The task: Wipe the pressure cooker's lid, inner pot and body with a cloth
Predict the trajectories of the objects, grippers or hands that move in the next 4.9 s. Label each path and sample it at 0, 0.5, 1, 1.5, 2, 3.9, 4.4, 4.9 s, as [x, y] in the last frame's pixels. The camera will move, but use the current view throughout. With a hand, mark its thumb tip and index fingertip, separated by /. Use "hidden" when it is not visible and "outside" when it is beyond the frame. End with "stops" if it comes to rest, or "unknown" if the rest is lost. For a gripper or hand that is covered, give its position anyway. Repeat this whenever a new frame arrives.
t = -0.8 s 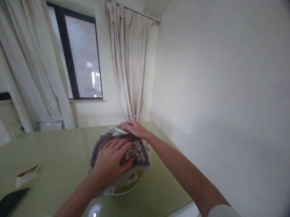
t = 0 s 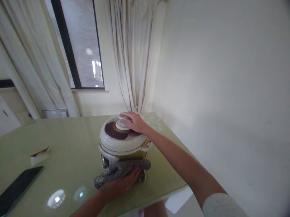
grey patterned cloth: [121, 171] [105, 140] [102, 145] [104, 131] [105, 149] hidden [107, 148] [107, 135]
left hand: [130, 180]/[140, 175] [111, 127]/[114, 124] [105, 136]/[105, 126] [115, 117]/[117, 117] [105, 148]/[99, 133] unknown
right hand: [120, 121]/[119, 115] [124, 115]/[119, 115] [120, 123]/[120, 115] [121, 120]/[120, 114] [120, 120]/[120, 115] [129, 110]/[123, 115] [131, 109]/[123, 115] [130, 111]/[124, 115]

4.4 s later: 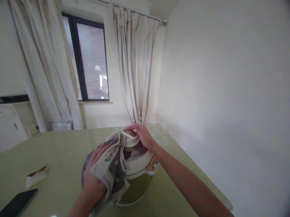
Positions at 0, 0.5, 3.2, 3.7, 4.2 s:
grey patterned cloth: [108, 169] [110, 151] hidden [106, 187] [95, 131]
white and gold pressure cooker: [128, 166] [128, 166] [120, 177] [119, 176] [123, 171]
left hand: [112, 160]/[114, 145] [116, 138]/[120, 134] unknown
right hand: [135, 123]/[127, 129] [134, 125]/[127, 130] [111, 146]/[114, 142] [106, 136]/[110, 135] [115, 127]/[116, 127]

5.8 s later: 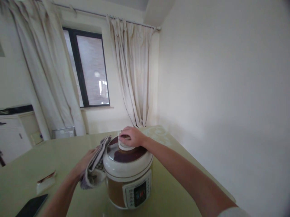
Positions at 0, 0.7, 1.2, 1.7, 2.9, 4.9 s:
grey patterned cloth: [96, 164] [111, 161] [108, 156] [124, 165] [97, 186] [109, 188]
white and gold pressure cooker: [129, 170] [132, 174] [131, 172] [131, 173] [132, 170] [130, 163]
left hand: [102, 149]/[105, 152] [121, 135]/[125, 134] [126, 132]/[128, 135] [135, 172]/[136, 156] [91, 181]/[92, 193] [107, 170]/[107, 168]
right hand: [118, 140]/[118, 141] [128, 128]/[124, 124] [123, 131]/[125, 124] [127, 125]/[123, 123] [118, 140]/[127, 136] [121, 141]/[128, 131]

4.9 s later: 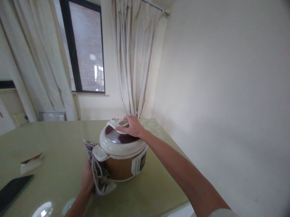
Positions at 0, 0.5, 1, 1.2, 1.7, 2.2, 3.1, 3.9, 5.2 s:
grey patterned cloth: [99, 172] [95, 157] [90, 139] [111, 144] [113, 140] [116, 129] [122, 120] [110, 136] [112, 126]
white and gold pressure cooker: [122, 151] [125, 156] stops
right hand: [115, 130]/[123, 120] [121, 134]/[124, 125] [122, 135]/[124, 125] [122, 132]/[124, 125] [130, 120]/[124, 120] [129, 119]/[130, 111] [126, 121]/[127, 114] [126, 122]/[126, 117] [121, 128]/[122, 118]

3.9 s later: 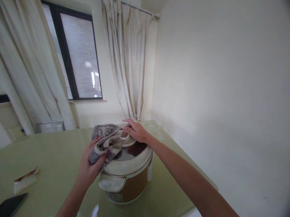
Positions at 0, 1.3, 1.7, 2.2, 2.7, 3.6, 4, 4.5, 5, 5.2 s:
grey patterned cloth: [106, 143] [108, 132] [109, 135] [112, 149] [143, 172] [129, 165] [123, 165] [134, 182] [112, 152] [112, 141]
white and gold pressure cooker: [126, 164] [123, 163] [123, 168] [126, 172] stops
left hand: [106, 150]/[105, 140] [111, 130]/[111, 132] [110, 135]/[108, 138] [119, 156]/[118, 146] [160, 200]/[159, 189] [131, 174]/[133, 162] [123, 180]/[123, 166] outside/[144, 190] [115, 151]/[115, 139] [117, 133]/[114, 136]
right hand: [122, 127]/[122, 122] [117, 134]/[118, 124] [119, 138]/[116, 126] [131, 122]/[124, 122] [128, 124]/[124, 126] [128, 124]/[124, 128] [128, 127]/[124, 128] [126, 129]/[123, 128] stops

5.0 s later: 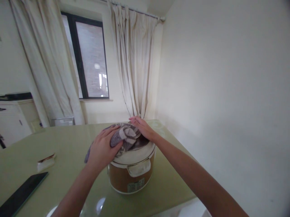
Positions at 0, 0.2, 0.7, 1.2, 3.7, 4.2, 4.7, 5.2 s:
grey patterned cloth: [118, 140] [118, 132] [116, 136] [131, 145] [133, 185] [152, 176] [111, 152] [145, 155]
left hand: [121, 139]/[121, 130] [123, 125]/[120, 128] [125, 146]/[127, 138] [138, 158]/[140, 147] [138, 199]/[140, 191] [159, 188]/[160, 182] [120, 165]/[119, 148] [153, 177]/[153, 162]
right hand: [132, 119]/[128, 121] [130, 121]/[128, 121] [132, 118]/[129, 121] [134, 115]/[129, 120] [123, 127]/[124, 121] [125, 126]/[126, 122] [127, 122]/[124, 123] [136, 112]/[127, 120]

